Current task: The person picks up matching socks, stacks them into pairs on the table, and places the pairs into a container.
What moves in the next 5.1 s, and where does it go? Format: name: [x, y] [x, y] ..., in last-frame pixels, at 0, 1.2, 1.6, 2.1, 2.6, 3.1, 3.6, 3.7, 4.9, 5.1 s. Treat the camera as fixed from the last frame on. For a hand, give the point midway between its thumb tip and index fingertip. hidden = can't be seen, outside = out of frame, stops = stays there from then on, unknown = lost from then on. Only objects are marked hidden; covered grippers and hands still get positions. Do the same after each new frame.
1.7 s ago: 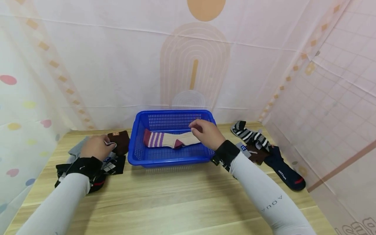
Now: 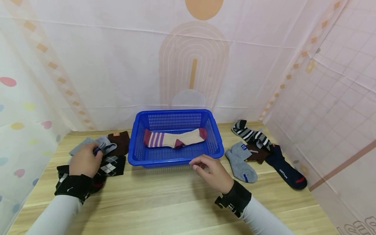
gray sock with blue stripe: [83, 146] [101, 147] [115, 160] [124, 176] [152, 197] [163, 198] [162, 191] [161, 189] [158, 190] [163, 197]
left hand: [93, 148] [86, 131] [97, 138] [118, 160] [138, 177] [152, 183] [144, 176] [143, 175] [124, 173] [126, 182]
right hand: [183, 164] [174, 167] [170, 164] [160, 169] [152, 176] [154, 185] [162, 189] [163, 190] [183, 182] [184, 185]

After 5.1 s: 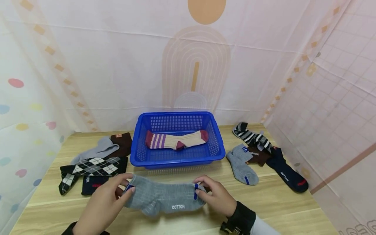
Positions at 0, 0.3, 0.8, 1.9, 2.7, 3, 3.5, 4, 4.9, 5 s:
gray sock with blue stripe: [164, 197] [167, 204] [168, 204] [171, 203] stops
left hand: [128, 182] [132, 190] [130, 188] [151, 204] [151, 206] [151, 206] [148, 198] [147, 201] stops
right hand: [185, 186] [185, 191] [187, 189] [160, 206] [176, 203] [176, 202] [196, 177] [228, 152] [240, 154] [240, 155]

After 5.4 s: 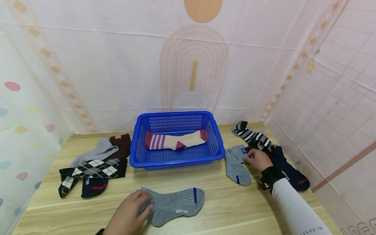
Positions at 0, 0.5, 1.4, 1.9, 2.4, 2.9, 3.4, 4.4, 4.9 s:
gray sock with blue stripe: [236, 165] [237, 163] [242, 160] [232, 166] [215, 189] [189, 201] [183, 208] [181, 197] [176, 193]
left hand: [146, 203] [146, 203] [147, 204] [148, 202] [156, 194] [169, 200] [170, 207] [158, 196] [146, 185]
right hand: [237, 157] [238, 150] [242, 138] [233, 147] [207, 171] [184, 195] [173, 205] [190, 200] [196, 199]

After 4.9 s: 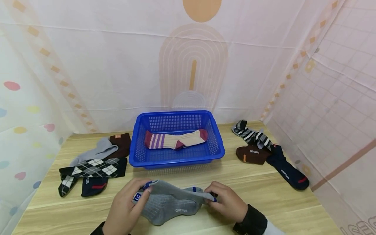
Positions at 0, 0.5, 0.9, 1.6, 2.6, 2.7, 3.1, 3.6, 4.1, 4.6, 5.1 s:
gray sock with blue stripe: [167, 208] [167, 208] [167, 208] [167, 208] [167, 208] [167, 208] [167, 208] [167, 208] [167, 208] [162, 219] [162, 226]
gray sock with blue stripe: [175, 192] [167, 195] [165, 206] [166, 204] [167, 203] [167, 203] [167, 203] [168, 203] [168, 202] [168, 204] [167, 212]
left hand: [145, 184] [133, 178] [131, 188] [130, 192] [130, 192] [130, 193] [130, 194] [131, 196] [133, 190] [138, 195] [137, 202]
right hand: [196, 198] [190, 188] [182, 196] [180, 193] [188, 188] [189, 189] [190, 190] [191, 186] [188, 178] [185, 186] [186, 195]

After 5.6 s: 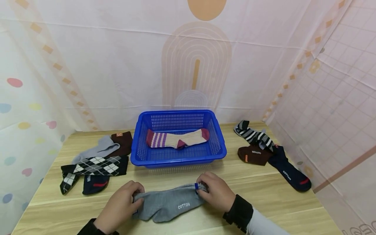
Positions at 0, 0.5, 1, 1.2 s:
gray sock with blue stripe: [167, 206] [167, 179] [167, 157] [169, 144]
gray sock with blue stripe: [168, 204] [169, 182] [168, 159] [172, 147]
left hand: [136, 196] [132, 178] [133, 151] [136, 138]
right hand: [189, 187] [190, 170] [192, 146] [192, 134]

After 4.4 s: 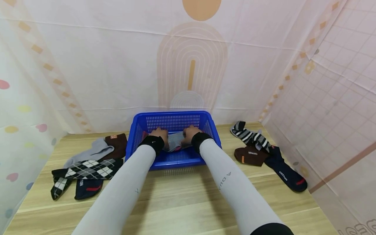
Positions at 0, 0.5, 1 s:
right hand: [174, 139] [174, 138] [175, 130]

